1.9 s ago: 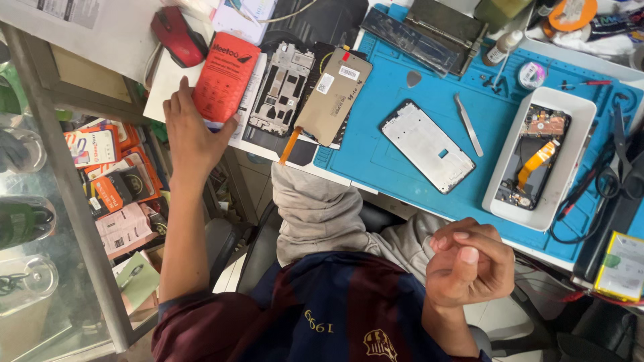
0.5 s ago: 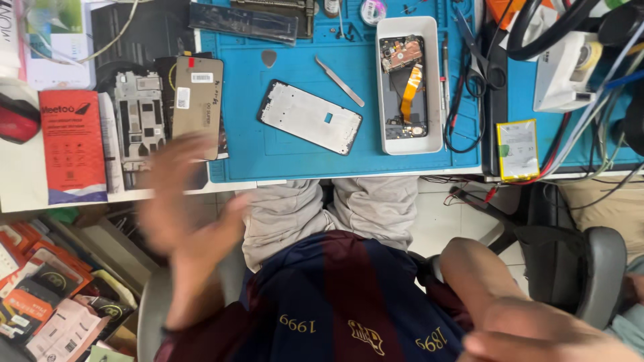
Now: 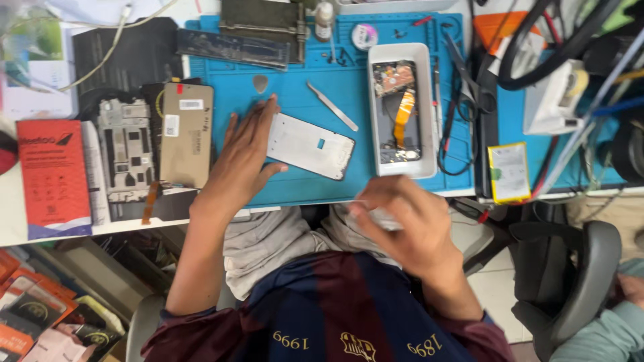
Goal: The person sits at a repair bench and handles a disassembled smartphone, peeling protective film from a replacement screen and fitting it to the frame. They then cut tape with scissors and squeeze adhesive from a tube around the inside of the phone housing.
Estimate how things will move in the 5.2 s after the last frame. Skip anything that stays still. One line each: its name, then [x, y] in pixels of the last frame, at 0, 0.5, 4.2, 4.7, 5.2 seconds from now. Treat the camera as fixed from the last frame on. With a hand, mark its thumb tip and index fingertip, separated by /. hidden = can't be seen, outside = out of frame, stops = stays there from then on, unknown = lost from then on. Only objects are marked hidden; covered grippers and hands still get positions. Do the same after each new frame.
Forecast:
white and black phone frame: [307, 146] [306, 164] [324, 168] stops
roll of tape: hidden hidden [312, 142] [294, 98] [294, 98]
left hand: [287, 167]/[274, 95] [293, 192]/[263, 125] [340, 176]/[296, 106] [317, 146]/[263, 90] [159, 142]/[126, 112]
right hand: [350, 204]/[363, 195] [380, 191]/[396, 174] unknown

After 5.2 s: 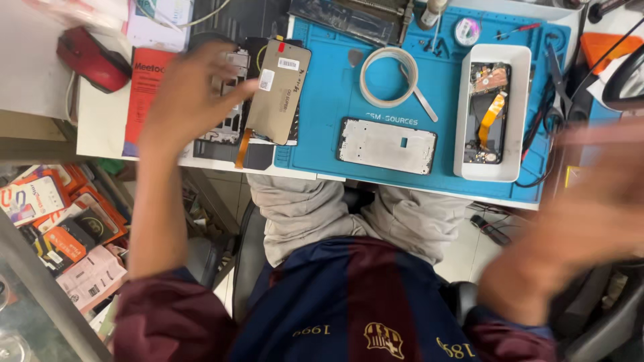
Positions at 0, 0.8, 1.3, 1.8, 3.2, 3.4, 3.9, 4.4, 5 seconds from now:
white and black phone frame: [386, 146] [386, 146] [386, 146] [386, 144] [394, 138] [399, 139] [374, 136] [367, 137] [384, 142]
replacement phone screen with flex cable: [277, 92] [285, 83] [389, 102] [577, 101] [511, 137] [442, 127] [398, 136] [390, 140] [386, 140]
left hand: [255, 92]/[231, 59] [295, 105]/[237, 34] [364, 108]/[323, 10] [344, 169]/[358, 95] [362, 166]/[362, 91] [382, 174]/[378, 93] [379, 179]/[379, 92] [371, 177]/[374, 85] [355, 152]/[378, 89]
right hand: [555, 139]/[590, 120] [306, 109]/[307, 86] [433, 106]/[367, 83] [587, 147]/[570, 91] [493, 192]/[553, 122] [417, 179]/[463, 110] [385, 183]/[404, 117] [375, 187]/[393, 122] [365, 183]/[396, 121]

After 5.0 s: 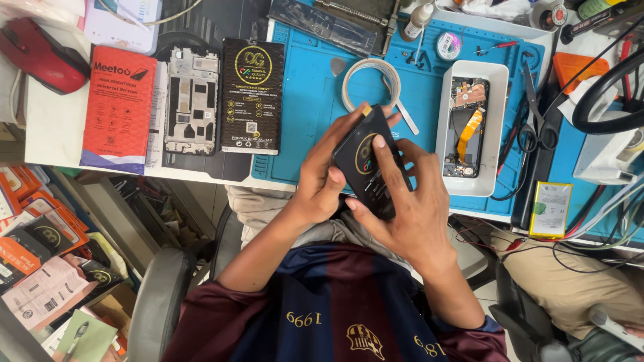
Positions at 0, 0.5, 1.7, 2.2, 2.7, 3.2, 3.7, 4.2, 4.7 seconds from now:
white and black phone frame: [368, 164] [378, 163] [363, 145] [371, 138] [388, 147] [382, 158] [368, 152] [375, 145] [366, 123]
replacement phone screen with flex cable: [370, 163] [379, 162] [364, 143] [373, 136] [389, 146] [382, 157] [367, 150] [374, 144] [366, 122]
left hand: [338, 174]/[362, 106] [337, 137]/[342, 120] [302, 113]/[310, 52] [299, 117]/[300, 50] [323, 175]/[317, 55] [292, 130]/[352, 52] [298, 95]/[378, 56] [311, 85]/[372, 40] [319, 90]/[319, 38]
right hand: [347, 199]/[380, 139] [373, 202]/[421, 150] [446, 176]/[426, 162] [423, 209]/[436, 187] [452, 229]/[459, 207] [417, 231]/[492, 196] [419, 207]/[433, 211] [413, 202]/[426, 220] [434, 220]/[451, 201]

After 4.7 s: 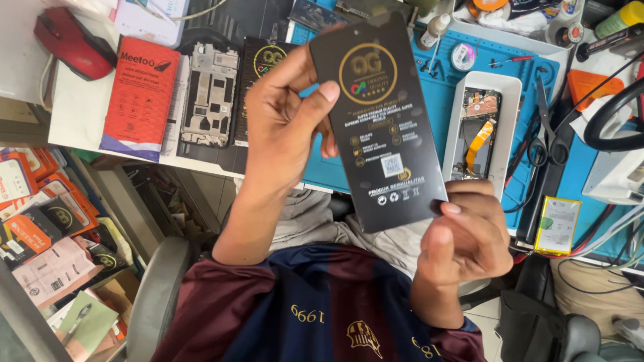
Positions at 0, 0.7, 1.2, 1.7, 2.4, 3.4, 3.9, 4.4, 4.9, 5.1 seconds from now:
white and black phone frame: [377, 124] [367, 112] [364, 110] [354, 119] [356, 177] [436, 227] [439, 234] [438, 251] [437, 243] [441, 241]
replacement phone screen with flex cable: [377, 123] [367, 110] [364, 109] [355, 118] [356, 178] [433, 248] [433, 253] [437, 256] [436, 248] [441, 245]
left hand: [334, 89]/[338, 40] [336, 100]/[308, 22] [347, 118]/[295, 34] [320, 110]/[284, 50] [255, 161]/[250, 149] [432, 242]/[444, 190] [423, 229]/[431, 209] [418, 254]/[424, 229] [424, 248]/[430, 224] [427, 245]/[435, 223]
right hand: [439, 223]/[457, 205] [417, 196]/[449, 155] [405, 197]/[444, 146] [391, 204]/[428, 145] [439, 212]/[463, 190] [474, 238]/[486, 225] [484, 258]/[477, 235] [470, 258]/[474, 242] [474, 251]/[480, 238] [481, 252]/[482, 237]

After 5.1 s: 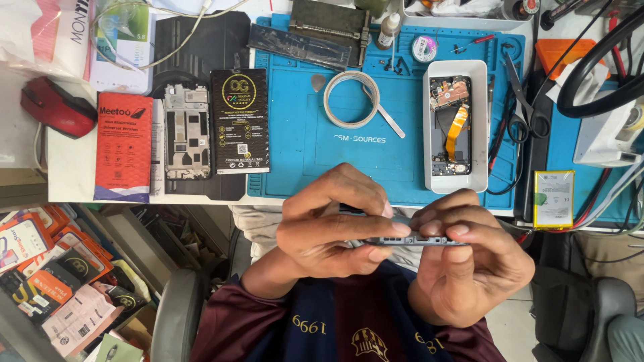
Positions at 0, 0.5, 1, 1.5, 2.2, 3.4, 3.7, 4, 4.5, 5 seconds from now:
white and black phone frame: [411, 240] [407, 231] [403, 215] [405, 201] [378, 185] [352, 151] [359, 147] [341, 164] [337, 170] [338, 175]
replacement phone screen with flex cable: [411, 244] [407, 236] [401, 222] [398, 219] [379, 186] [369, 158] [379, 151] [386, 159] [389, 176] [388, 184]
left hand: [393, 247]/[396, 224] [390, 237]/[393, 214] [391, 228]/[399, 197] [377, 203]/[391, 181] [337, 152]/[356, 143] [374, 153]/[347, 90] [376, 154]/[348, 94] [353, 177]/[336, 104] [325, 186]/[328, 106] [317, 197]/[332, 108]
right hand: [454, 244]/[454, 229] [439, 237]/[444, 228] [443, 218]/[451, 202] [435, 209]/[448, 190] [379, 197]/[440, 150] [372, 189]/[361, 148] [381, 187]/[363, 147] [393, 207]/[383, 159] [381, 231]/[398, 183] [382, 237]/[400, 182]

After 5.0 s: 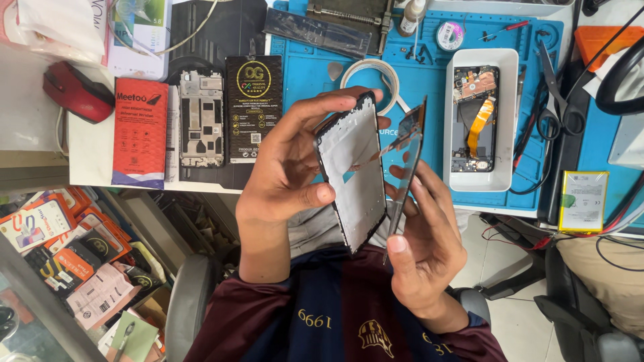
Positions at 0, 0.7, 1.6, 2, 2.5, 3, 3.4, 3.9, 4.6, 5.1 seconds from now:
white and black phone frame: [352, 171] [369, 181] [377, 177] [367, 185] [356, 197] [357, 195] [360, 198] [371, 197] [371, 197] [371, 203]
replacement phone screen with flex cable: [404, 181] [424, 172] [420, 181] [390, 195] [381, 197] [379, 197] [379, 201] [383, 203] [383, 201] [383, 210]
left hand: [329, 193]/[349, 99] [389, 235]/[368, 139] [394, 246]/[378, 161] [371, 254]/[365, 170] [360, 254]/[366, 174] [359, 252]/[366, 176] [359, 256]/[371, 180] [360, 253]/[377, 185] [359, 250]/[374, 178] [350, 257]/[365, 185]
right hand: [395, 236]/[417, 179] [449, 224]/[419, 180] [411, 241]/[419, 180] [386, 243]/[397, 193] [372, 244]/[390, 200] [371, 245]/[390, 203] [366, 243]/[390, 205] [373, 245]/[373, 202] [371, 246]/[368, 195] [370, 255]/[361, 204]

